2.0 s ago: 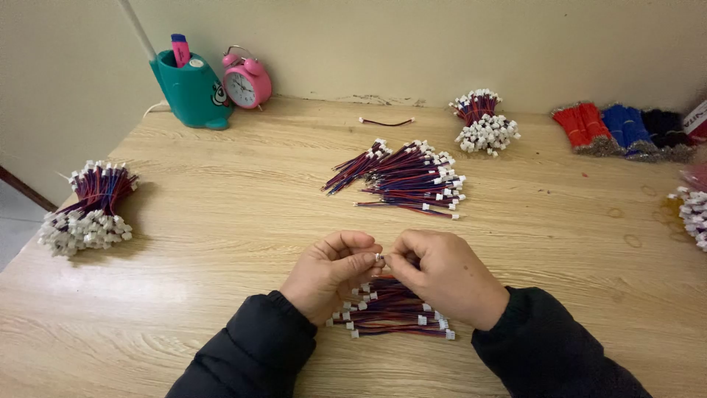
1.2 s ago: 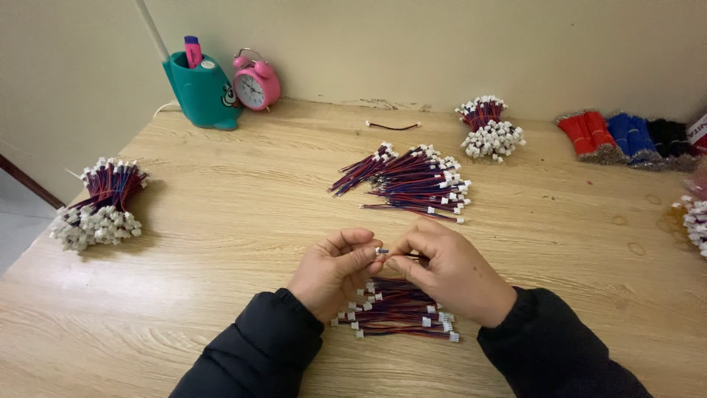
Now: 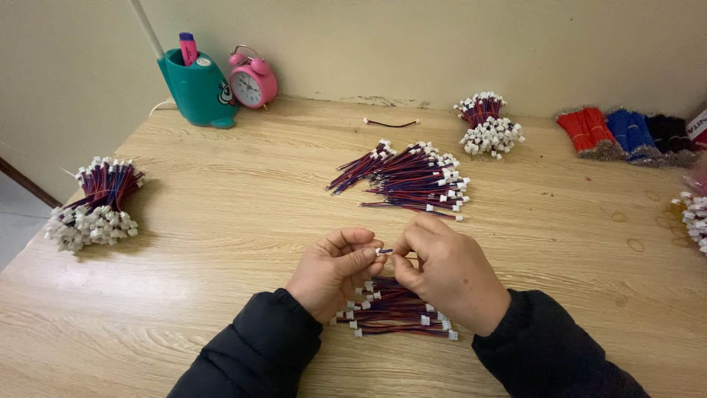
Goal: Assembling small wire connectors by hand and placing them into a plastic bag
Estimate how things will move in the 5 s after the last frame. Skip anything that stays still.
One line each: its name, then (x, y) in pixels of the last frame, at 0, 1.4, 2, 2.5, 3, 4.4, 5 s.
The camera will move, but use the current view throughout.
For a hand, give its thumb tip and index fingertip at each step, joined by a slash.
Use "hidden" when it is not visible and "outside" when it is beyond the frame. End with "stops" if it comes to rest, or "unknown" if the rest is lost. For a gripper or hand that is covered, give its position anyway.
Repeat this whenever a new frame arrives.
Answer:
red and blue connector wire: (394, 205) (394, 205) (391, 208) (405, 210) (381, 221) (386, 251) (389, 244)
left hand: (372, 253)/(368, 238) (377, 252)/(380, 246) (374, 251)/(379, 245) (368, 244)/(374, 239) (378, 243)/(375, 216) (376, 253)/(376, 263) (375, 247)/(376, 251)
right hand: (400, 255)/(405, 262) (457, 219)/(459, 216) (420, 209)/(430, 203) (423, 206)/(431, 211) (411, 233)/(419, 237) (388, 254)/(393, 242) (394, 247)/(403, 258)

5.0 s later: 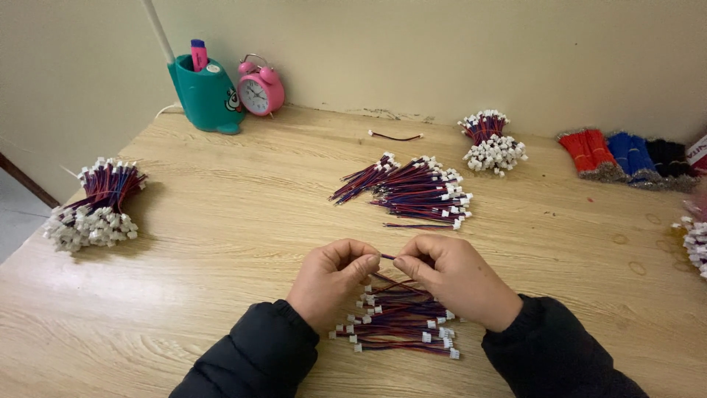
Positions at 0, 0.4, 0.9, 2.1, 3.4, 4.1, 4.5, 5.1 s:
left hand: (377, 259)/(377, 263) (376, 255)/(375, 265) (359, 249)/(364, 247) (362, 243)/(370, 242) (373, 254)/(376, 257) stops
right hand: (396, 260)/(405, 272) (396, 254)/(394, 253) (398, 259)/(396, 263) (395, 264)/(401, 277) (397, 265)/(408, 278) (391, 267)/(397, 278) (390, 264)/(393, 276) (388, 260)/(389, 267)

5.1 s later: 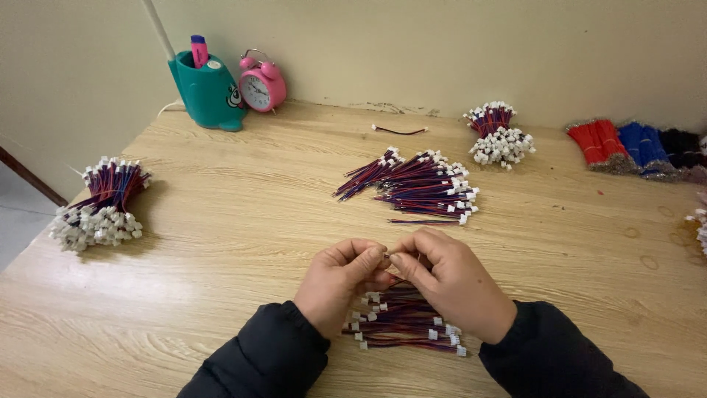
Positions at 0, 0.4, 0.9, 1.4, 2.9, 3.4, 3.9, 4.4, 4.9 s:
bunch of double-ended connector wires: (404, 321) (404, 321) (404, 321) (404, 321) (404, 321) (418, 312) (421, 304) (526, 304) (563, 264)
red and blue connector wire: (402, 259) (398, 259) (397, 258) (398, 259) (400, 261) (418, 277) hidden hidden hidden
red and blue connector wire: (425, 221) (425, 221) (425, 221) (425, 221) (425, 221) (434, 219) (440, 219) (533, 240) (622, 342)
left hand: (379, 251)/(381, 255) (373, 248)/(372, 249) (372, 250)/(369, 238) (376, 253)/(373, 241) (379, 254)/(376, 246) (411, 289)/(401, 256) (417, 321)/(422, 297) (514, 303)/(509, 304) (589, 369)/(596, 349)
right hand: (394, 257)/(394, 264) (391, 270)/(392, 269) (388, 269)/(390, 271) (399, 260)/(407, 265) (392, 260)/(398, 265) (459, 225)/(459, 221) (461, 227)/(464, 234) (551, 266)/(542, 248) (585, 317)/(565, 303)

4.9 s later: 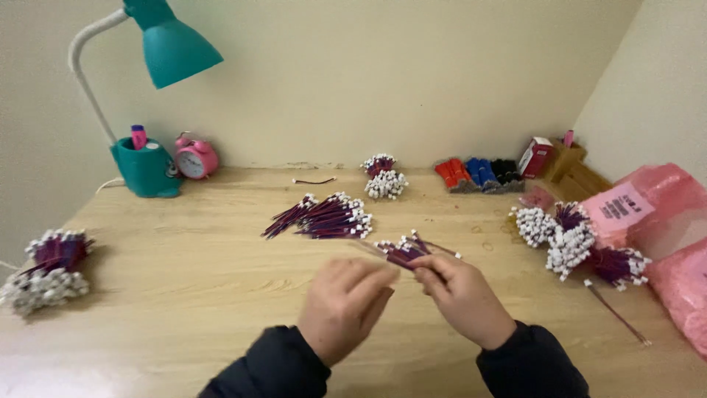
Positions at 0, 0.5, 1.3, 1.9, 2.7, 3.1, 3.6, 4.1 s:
red and blue connector wire: (384, 255) (337, 283) (313, 263) (329, 266) (323, 266) (325, 270) (340, 265) (335, 276)
left hand: (394, 285)/(395, 273) (334, 288)/(341, 292) (316, 266)/(322, 274) (309, 275)/(310, 286) (317, 273)/(317, 279) (318, 275)/(317, 276) (302, 246)/(305, 245) (292, 246)/(295, 244)
right hand: (416, 272)/(409, 269) (390, 262)/(384, 258) (348, 259)/(348, 245) (356, 261)/(356, 257) (328, 270)/(332, 279) (324, 274)/(326, 279) (337, 265)/(343, 273) (335, 275)/(339, 281)

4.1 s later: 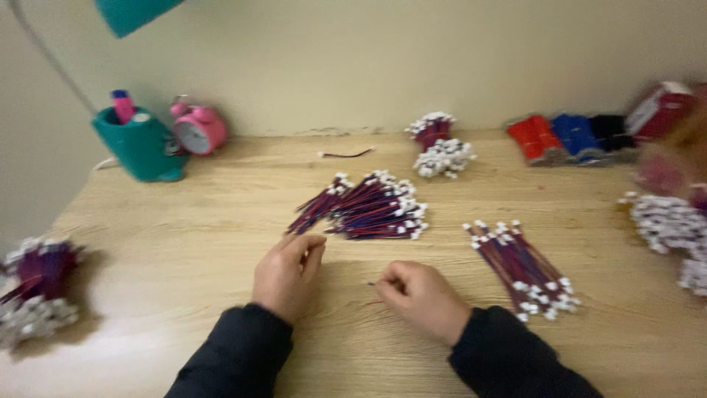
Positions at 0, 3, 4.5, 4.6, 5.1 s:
pink plastic bag of connectors: hidden (637, 133) (330, 252) (330, 255) (330, 258)
red and blue connector wire: (381, 294) (405, 299) hidden hidden hidden
left hand: (322, 249)/(326, 244) (395, 306)/(338, 227) (191, 265)/(236, 250) (187, 267)/(239, 252) (191, 268)/(251, 271)
right hand: (379, 286)/(385, 295) (663, 107)/(655, 115) (326, 288)/(329, 252) (325, 289)/(330, 254) (326, 286)/(334, 258)

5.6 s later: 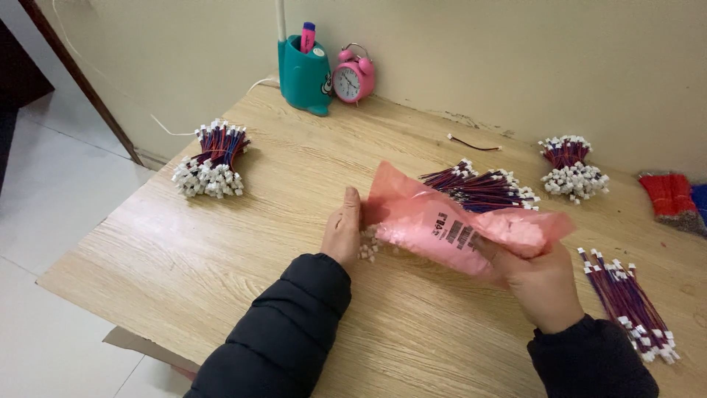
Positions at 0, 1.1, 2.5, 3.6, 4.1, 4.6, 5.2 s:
pink plastic bag of connectors: (458, 227) (474, 230) (488, 234) (477, 219) (491, 218) (532, 208) (609, 251)
left hand: (351, 187)/(374, 234) (351, 192)/(384, 202) (462, 353)/(473, 325) (412, 228)/(411, 212) (402, 204)/(405, 203) (481, 147)/(481, 157) (619, 172)/(630, 174)
right hand: (473, 239)/(484, 223) (495, 245)/(505, 229) (508, 245)/(521, 237) (501, 227)/(510, 212) (519, 234)/(535, 213) (543, 250)/(527, 228) (626, 243)/(619, 233)

